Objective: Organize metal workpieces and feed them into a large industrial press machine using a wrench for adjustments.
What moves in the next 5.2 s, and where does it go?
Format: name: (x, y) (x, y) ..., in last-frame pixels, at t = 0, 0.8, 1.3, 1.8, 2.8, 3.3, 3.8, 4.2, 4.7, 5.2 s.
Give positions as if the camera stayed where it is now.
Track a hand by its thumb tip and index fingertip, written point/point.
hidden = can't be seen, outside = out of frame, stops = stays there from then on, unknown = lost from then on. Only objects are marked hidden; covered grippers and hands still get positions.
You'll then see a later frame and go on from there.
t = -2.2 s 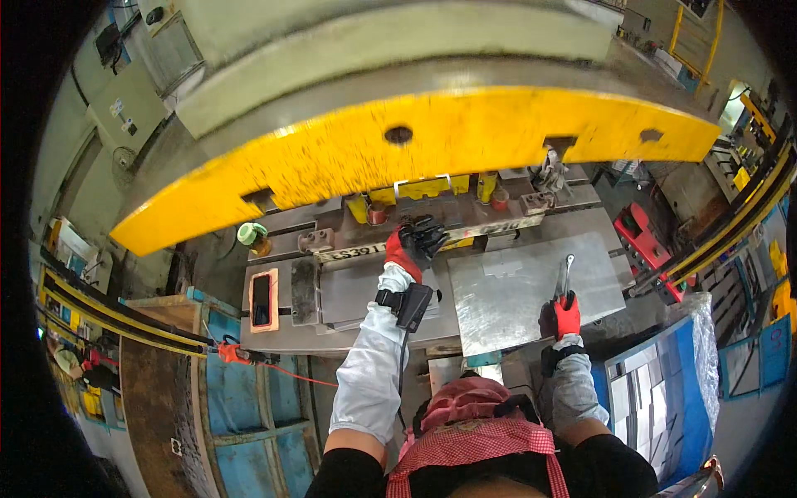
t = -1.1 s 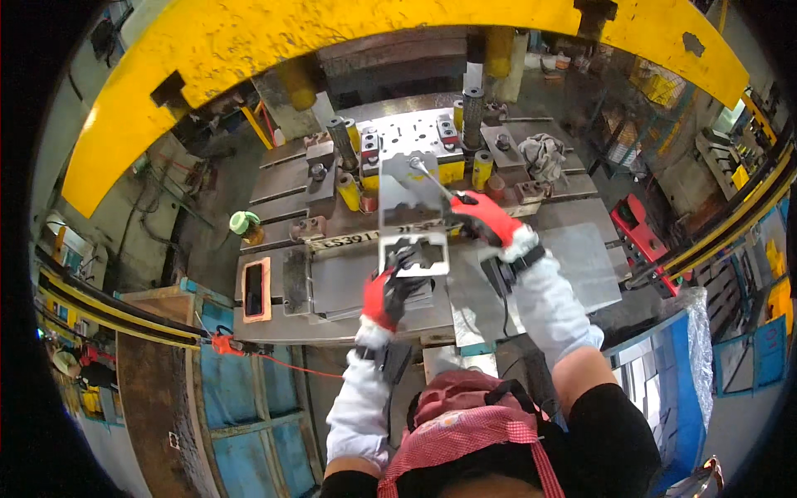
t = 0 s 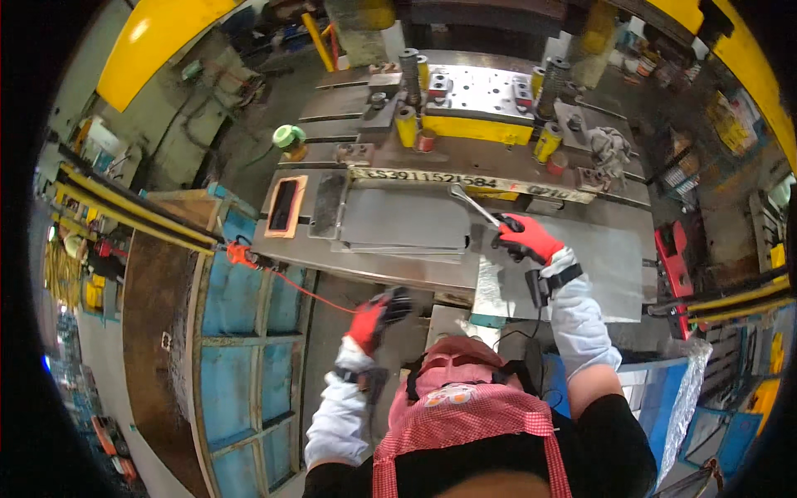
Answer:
long-handled metal pickup tool: (486, 213) (541, 253) (530, 199) (526, 198) (526, 198) (527, 199) (526, 200) (525, 164) (552, 155) (561, 258)
rectangular metal sheet: (406, 217) (481, 143) (483, 103) (468, 109) (477, 108) (485, 150) (488, 115) (478, 121) (485, 131) (493, 101)
small stamped metal piece: hidden hidden hidden hidden hidden hidden hidden (480, 87) (516, 109) (538, 229)
left hand: (386, 303)/(399, 291) (446, 214)/(452, 195) (458, 152)/(470, 150) (456, 150)/(470, 151) (457, 154)/(466, 153) (453, 156)/(465, 157) (449, 152)/(467, 153) (460, 161)/(477, 167) (454, 164)/(468, 170) (462, 140)/(478, 146)
right hand: (501, 238)/(503, 232) (554, 303)/(546, 271) (545, 237)/(540, 232) (541, 238)/(537, 230) (542, 238)/(536, 229) (546, 233)/(535, 220) (539, 235)/(534, 226) (534, 202)/(534, 201) (553, 196)/(548, 178) (561, 280)/(557, 273)

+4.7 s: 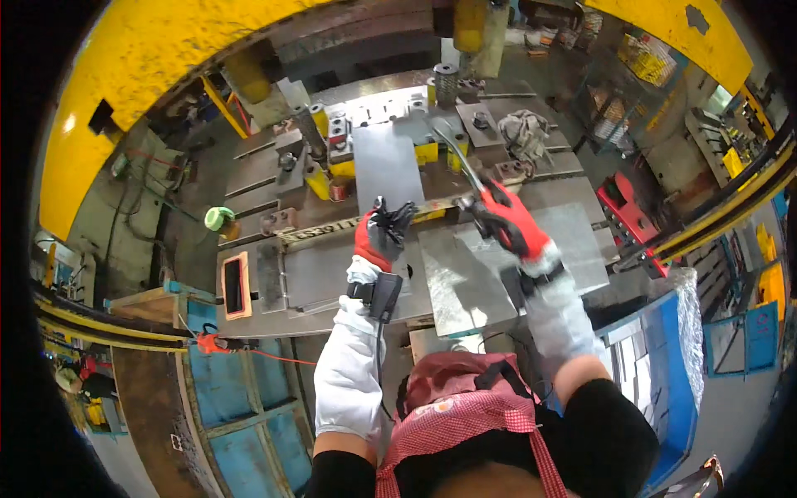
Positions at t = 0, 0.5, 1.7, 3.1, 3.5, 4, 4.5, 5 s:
long-handled metal pickup tool: (464, 163) (510, 254) (534, 262) (533, 262) (535, 262) (451, 158) (483, 155) (499, 245)
rectangular metal sheet: (386, 166) (387, 132) (377, 146) (377, 146) (377, 146) (377, 146) (390, 134) (387, 253)
small stamped metal piece: (418, 127) (478, 234) (480, 237) (480, 237) (480, 237) hidden hidden hidden
small stamped metal piece: hidden hidden hidden hidden hidden hidden (432, 126) (480, 237)
left hand: (375, 200)/(391, 200) (376, 174)/(394, 174) (350, 340)/(331, 319) (343, 335)/(329, 319) (344, 335)/(330, 319) (383, 267)/(388, 255) (373, 180)/(383, 182) (328, 231)/(330, 225)
right hand: (476, 204)/(468, 186) (516, 276)/(511, 269) (531, 278)/(531, 279) (529, 281)/(530, 279) (533, 281)/(533, 280) (465, 198)/(462, 175) (498, 193)/(490, 166) (519, 282)/(512, 249)

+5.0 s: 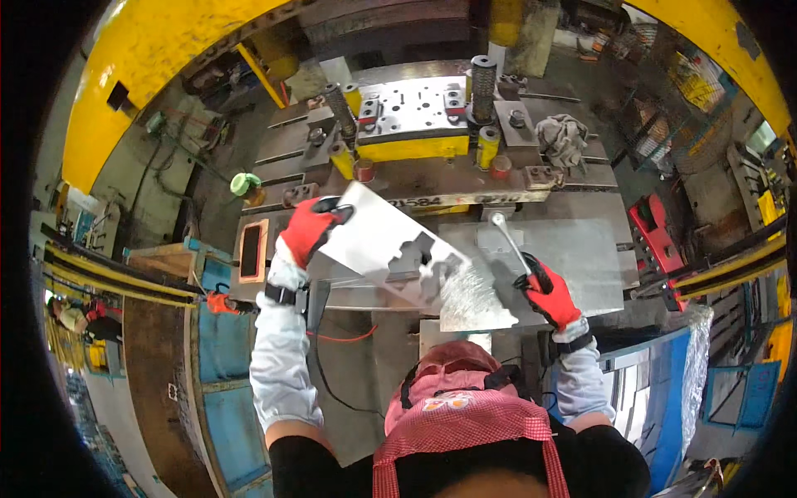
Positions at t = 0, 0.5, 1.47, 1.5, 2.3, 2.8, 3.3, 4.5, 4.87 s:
long-handled metal pickup tool: (516, 250) (453, 233) (569, 242) (575, 253) (581, 274) (580, 275) (577, 273) (525, 270) (514, 250)
rectangular metal sheet: (392, 245) (406, 233) (391, 140) (391, 139) (397, 141) (401, 156) (409, 163) (198, 371) (180, 399)
left hand: (344, 213)/(347, 207) (329, 160)/(360, 165) (392, 180)/(417, 182) (392, 179)/(417, 182) (391, 180)/(416, 180) (391, 181)/(415, 180) (393, 182)/(415, 182) (213, 373)/(213, 362) (231, 361)/(234, 347)
right hand: (530, 292)/(528, 257) (482, 272)/(470, 254) (548, 260)/(560, 248) (555, 273)/(566, 265) (562, 287)/(568, 284) (562, 287)/(569, 282) (560, 288)/(568, 284) (536, 301)/(531, 282) (519, 283)/(515, 264)

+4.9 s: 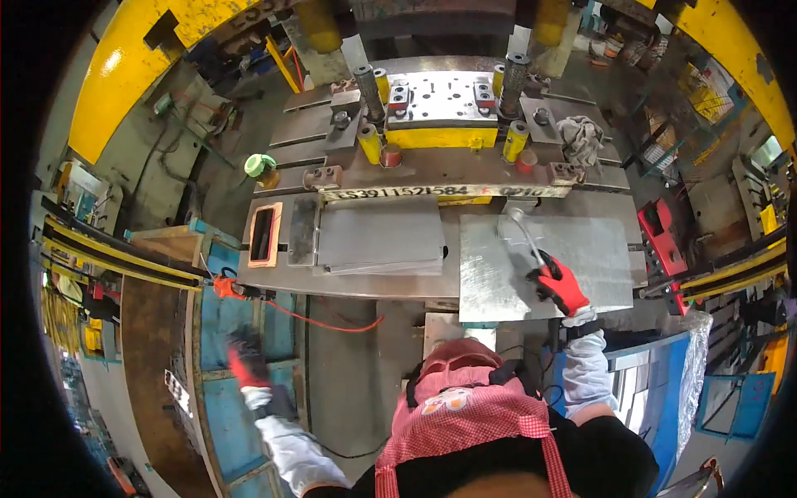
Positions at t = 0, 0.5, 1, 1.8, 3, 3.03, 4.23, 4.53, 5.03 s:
long-handled metal pickup tool: (532, 243) (453, 215) (508, 271) (500, 199) (490, 201) (492, 201) (452, 108) (497, 133) (535, 255)
rectangular metal sheet: (380, 233) (371, 236) (408, 200) (438, 127) (426, 126) (429, 126) (427, 128) (439, 139) (440, 110)
small stamped metal piece: hidden hidden hidden hidden hidden hidden (430, 89) (460, 96) (515, 231)
left hand: (234, 353)/(237, 338) (383, 278)/(406, 266) (394, 246)/(402, 221) (420, 167)/(429, 165) (420, 173)/(424, 168) (418, 175)/(421, 169) (425, 179)/(424, 185) (412, 172)/(420, 172) (412, 147)/(423, 145)
right hand: (536, 276)/(531, 258) (481, 246)/(486, 238) (539, 312)/(522, 279) (525, 236)/(509, 221) (518, 233)/(504, 218) (516, 232)/(502, 219) (464, 134)/(450, 131) (503, 181)/(497, 162) (539, 273)/(534, 269)

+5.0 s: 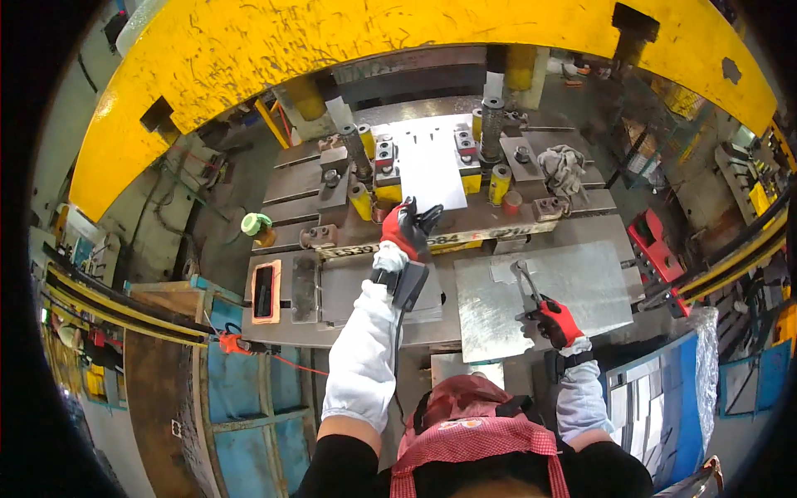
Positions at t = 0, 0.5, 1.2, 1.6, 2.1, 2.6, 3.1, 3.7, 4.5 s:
long-handled metal pickup tool: (533, 290) (571, 296) (571, 296) (571, 295) (571, 295) (568, 295) (581, 287) (454, 156) (512, 285)
rectangular metal sheet: (430, 166) (430, 162) (428, 180) (428, 180) (428, 180) (428, 180) (428, 180) (427, 164) (427, 278)
small stamped metal piece: hidden hidden hidden hidden hidden hidden hidden (429, 141) (515, 270)
left hand: (408, 199)/(418, 197) (404, 192)/(420, 196) (357, 359)/(342, 339) (354, 355)/(342, 338) (353, 353)/(342, 337) (350, 352)/(339, 336) (372, 383)/(364, 379) (413, 190)/(427, 184) (381, 245)/(383, 241)
right hand: (538, 306)/(534, 303) (562, 314)/(562, 321) (564, 312)/(566, 316) (562, 311)/(563, 315) (565, 311)/(564, 320) (562, 311)/(560, 313) (571, 306)/(571, 297) (463, 162)/(455, 166) (538, 326)/(532, 286)

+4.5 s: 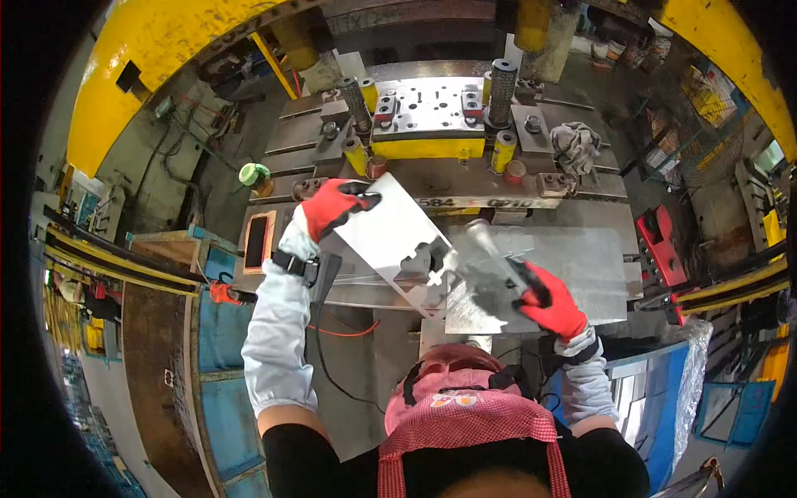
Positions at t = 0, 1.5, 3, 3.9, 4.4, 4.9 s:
long-handled metal pickup tool: (502, 260) (466, 154) (592, 280) (593, 278) (565, 246) (462, 160)
rectangular metal sheet: (398, 243) (413, 140) (417, 139) (426, 188) (406, 149) (408, 208)
small stamped metal piece: hidden hidden hidden hidden (419, 101) (424, 132)
left hand: (367, 203)/(371, 198) (411, 185)/(438, 185) (410, 182)/(435, 183) (409, 180)/(432, 180) (413, 188)/(433, 186) (408, 273)/(413, 260)
right hand: (524, 308)/(523, 264) (480, 192)/(472, 180) (582, 282)/(575, 287) (580, 283)/(577, 287) (548, 276)/(557, 258) (476, 193)/(473, 188)

